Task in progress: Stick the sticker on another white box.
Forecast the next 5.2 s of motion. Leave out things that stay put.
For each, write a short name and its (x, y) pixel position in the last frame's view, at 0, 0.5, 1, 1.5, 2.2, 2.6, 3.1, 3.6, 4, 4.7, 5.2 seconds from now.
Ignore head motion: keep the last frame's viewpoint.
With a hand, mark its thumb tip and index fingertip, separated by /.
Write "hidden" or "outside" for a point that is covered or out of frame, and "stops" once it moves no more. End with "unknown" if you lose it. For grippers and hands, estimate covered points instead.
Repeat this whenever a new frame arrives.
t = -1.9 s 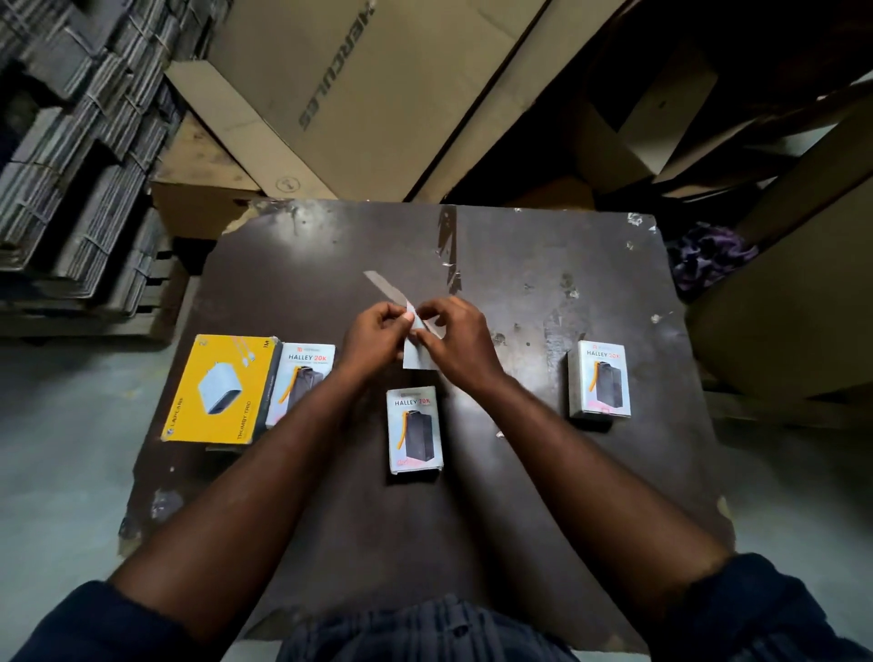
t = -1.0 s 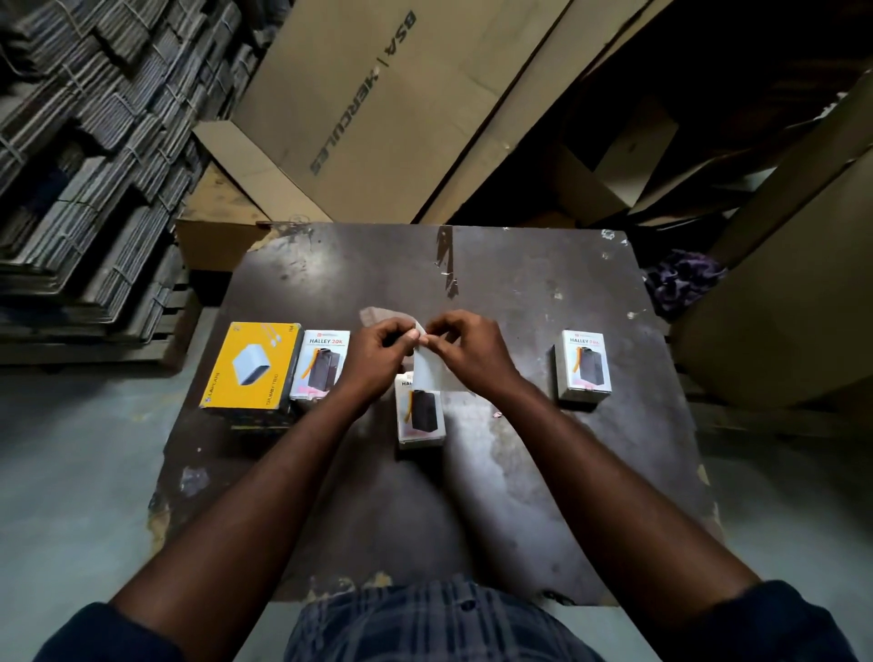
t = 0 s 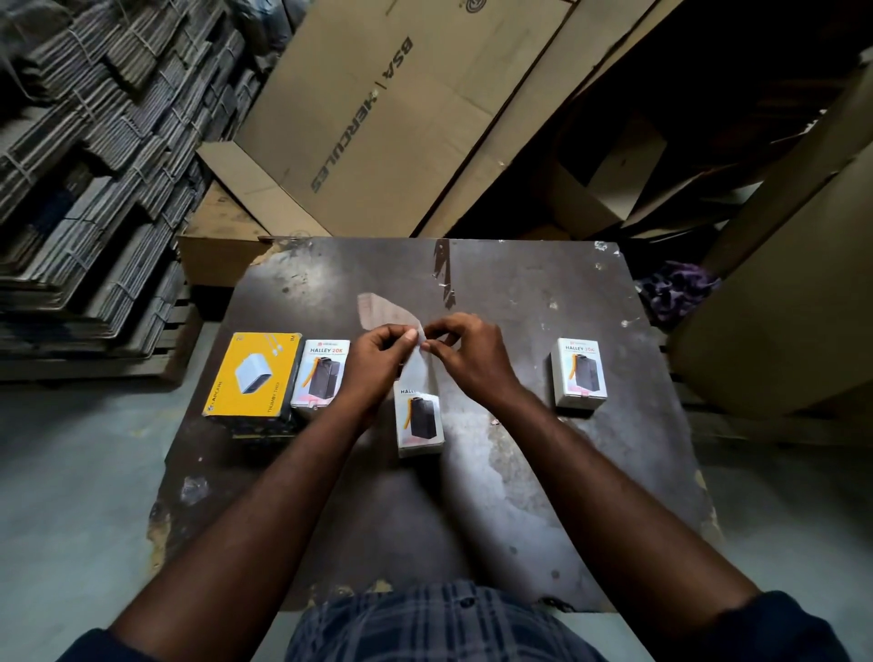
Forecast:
pink and white sticker sheet: (413, 348) (421, 353) (428, 353) (428, 349) (430, 356) (459, 349) (471, 313) (459, 334) stops
white Halley power bank box: (419, 419) (419, 419) (419, 419) (419, 419) (419, 419) (419, 419) (419, 419) (419, 419) (414, 417) (404, 368) (389, 315)
small pink sticker: hidden hidden hidden hidden hidden (472, 351) (483, 346) (454, 384) (440, 413) (436, 345) (423, 333)
left hand: (412, 334)/(419, 338) (408, 331)/(403, 324) (407, 329)/(398, 330) (415, 324)/(421, 332) (403, 352)/(408, 352) (420, 352)/(424, 350) (427, 344)/(431, 336) (397, 379)/(394, 358) (407, 433)/(385, 409) (403, 373)/(403, 372) (394, 320)/(354, 328)
right hand: (423, 342)/(427, 329) (419, 339)/(428, 332) (425, 332)/(425, 330) (432, 342)/(433, 342) (444, 348)/(441, 350) (477, 348)/(472, 356) (483, 344)/(485, 339) (454, 386)/(457, 382) (434, 415)/(435, 411) (432, 346)/(438, 345) (421, 336)/(427, 332)

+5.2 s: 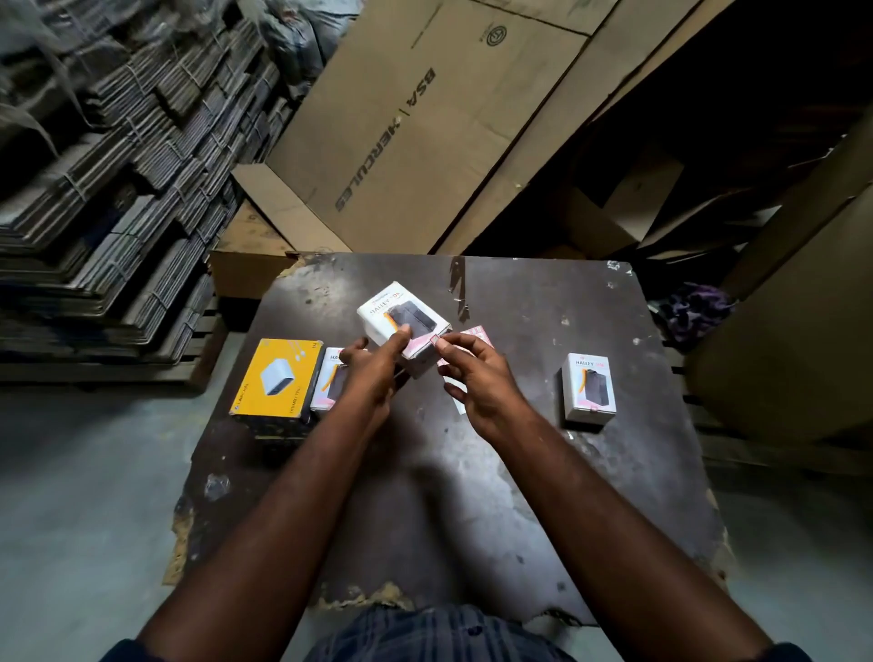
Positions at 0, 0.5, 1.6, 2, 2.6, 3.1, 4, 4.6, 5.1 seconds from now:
white Halley power bank box: (405, 325) (407, 311) (412, 302) (422, 306) (417, 303) (419, 313) (441, 315) (439, 307) (442, 320)
left hand: (409, 329)/(372, 337) (415, 322)/(367, 320) (424, 321)/(372, 306) (427, 326)/(381, 310) (422, 317)/(379, 308) (415, 315)/(381, 312) (430, 343)/(434, 311) (430, 343)/(431, 302) (438, 339)/(435, 301)
right hand: (434, 344)/(440, 340) (434, 340)/(441, 335) (441, 338)/(445, 340) (442, 335)/(442, 336) (445, 342)/(448, 336) (450, 352)/(460, 310) (451, 341)/(459, 316) (444, 326)/(462, 327) (452, 331)/(461, 323)

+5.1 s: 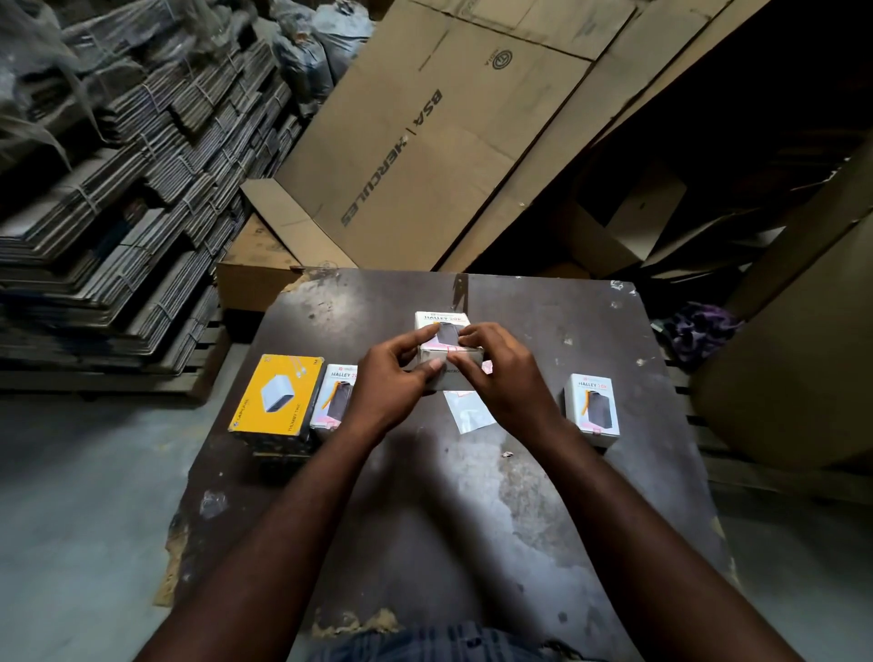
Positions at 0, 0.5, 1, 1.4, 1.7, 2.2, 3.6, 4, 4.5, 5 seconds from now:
white Halley power bank box: (443, 341) (447, 336) (442, 333) (432, 324) (444, 324) (440, 341) (447, 382) (449, 384) (451, 376) (461, 371)
small pink sticker: (449, 354) (451, 353) (449, 356) (448, 356) (443, 354) hidden (453, 335) (460, 337) (462, 323) (459, 319)
left hand: (440, 360)/(437, 322) (433, 367)/(438, 321) (426, 337)/(434, 322) (436, 348)/(424, 335) (426, 352)/(439, 332) (453, 378)/(406, 334) (433, 370)/(417, 331) (438, 369)/(419, 333) (438, 364)/(436, 332) (447, 358)/(444, 326)
right hand: (454, 352)/(463, 345) (455, 352)/(467, 347) (453, 360)/(462, 343) (453, 360)/(452, 342) (446, 353)/(463, 349) (455, 337)/(463, 340) (462, 335)/(452, 326) (461, 333)/(458, 331) (468, 321)/(463, 321) (463, 319)/(462, 321)

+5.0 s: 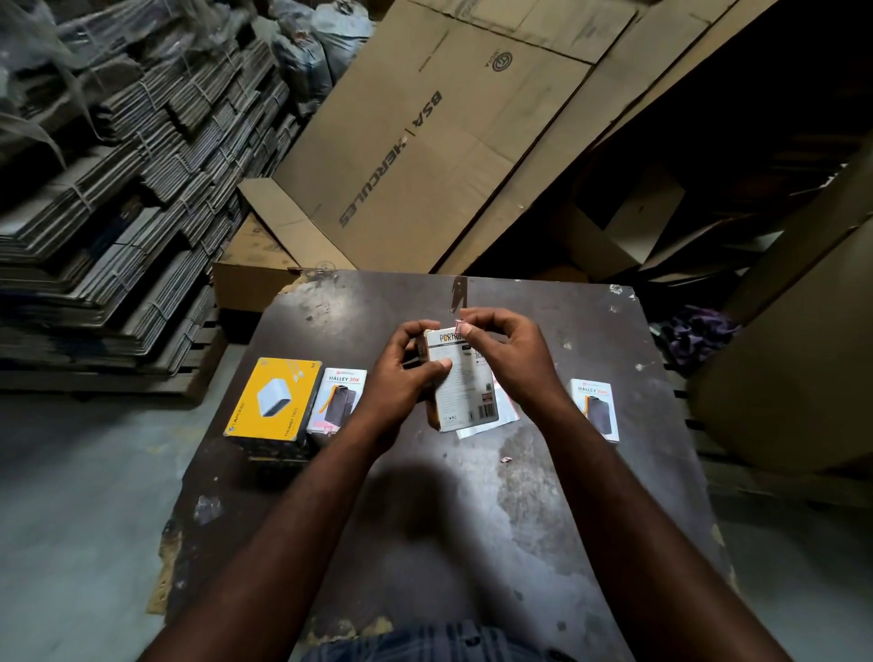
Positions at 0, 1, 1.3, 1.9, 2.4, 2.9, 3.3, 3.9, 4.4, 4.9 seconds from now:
white Halley power bank box: (461, 378) (461, 380) (457, 385) (454, 395) (459, 392) (468, 395) (468, 388) (463, 394) (461, 392) (454, 384)
small pink sticker: (460, 325) (459, 325) (457, 332) (458, 341) (460, 336) (469, 343) (470, 340) (467, 347) (466, 350) (468, 355)
left hand: (447, 364)/(444, 332) (448, 362)/(443, 331) (444, 367)/(439, 337) (443, 378)/(441, 347) (447, 377)/(444, 344) (454, 381)/(450, 347) (456, 381)/(450, 343) (450, 399)/(446, 362) (453, 385)/(443, 339) (459, 387)/(432, 338)
right hand: (463, 325)/(462, 326) (461, 329)/(463, 321) (460, 334)/(460, 331) (459, 341)/(460, 343) (460, 340)/(461, 338) (465, 344)/(469, 328) (466, 341)/(463, 328) (463, 344)/(476, 340) (464, 355)/(478, 339) (468, 370)/(479, 339)

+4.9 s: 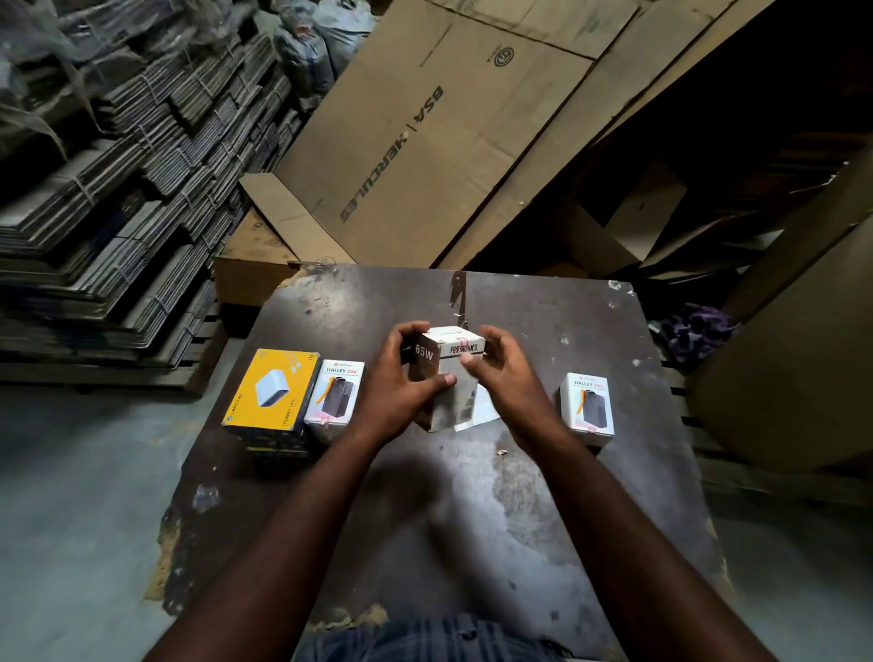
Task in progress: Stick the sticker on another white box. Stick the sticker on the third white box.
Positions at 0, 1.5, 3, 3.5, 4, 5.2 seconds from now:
white Halley power bank box: (449, 374) (538, 402) (633, 406) stops
left hand: (454, 377)/(428, 328) (516, 409)/(530, 391) (623, 413)/(615, 407) (612, 411)/(609, 403) (579, 396)/(583, 394) (304, 410)/(317, 389)
right hand: (463, 360)/(474, 330) (551, 392)/(546, 382) (645, 395)/(651, 401) (638, 403)/(643, 408) (640, 408)/(651, 409) (344, 410)/(351, 387)

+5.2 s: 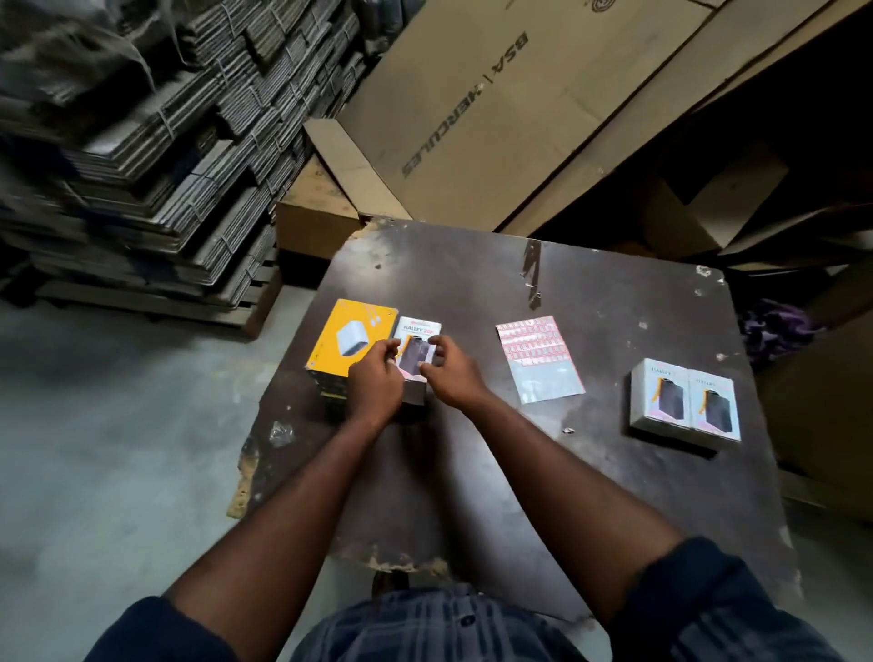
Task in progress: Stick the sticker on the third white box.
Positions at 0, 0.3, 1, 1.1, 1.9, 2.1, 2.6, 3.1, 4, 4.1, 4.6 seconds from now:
white Halley power bank box: (415, 349) (416, 348) (416, 350) (416, 351) (493, 330) (514, 330) (560, 337) (593, 336) (590, 315) (590, 315) (579, 309)
left hand: (385, 364)/(397, 345) (386, 360)/(393, 339) (389, 345)/(390, 334) (389, 347)/(390, 335) (481, 333)/(489, 348) (503, 335)/(513, 350) (559, 345)/(567, 360) (600, 347)/(599, 356) (603, 320)/(595, 336) (603, 321)/(594, 336) (589, 318)/(590, 329)
right hand: (422, 369)/(428, 347) (415, 359)/(428, 367) (415, 359)/(417, 364) (415, 360)/(417, 365) (509, 336)/(508, 342) (546, 331)/(541, 337) (593, 364)/(585, 361) (634, 360)/(632, 363) (615, 341)/(617, 344) (620, 337)/(619, 343) (628, 327)/(621, 339)

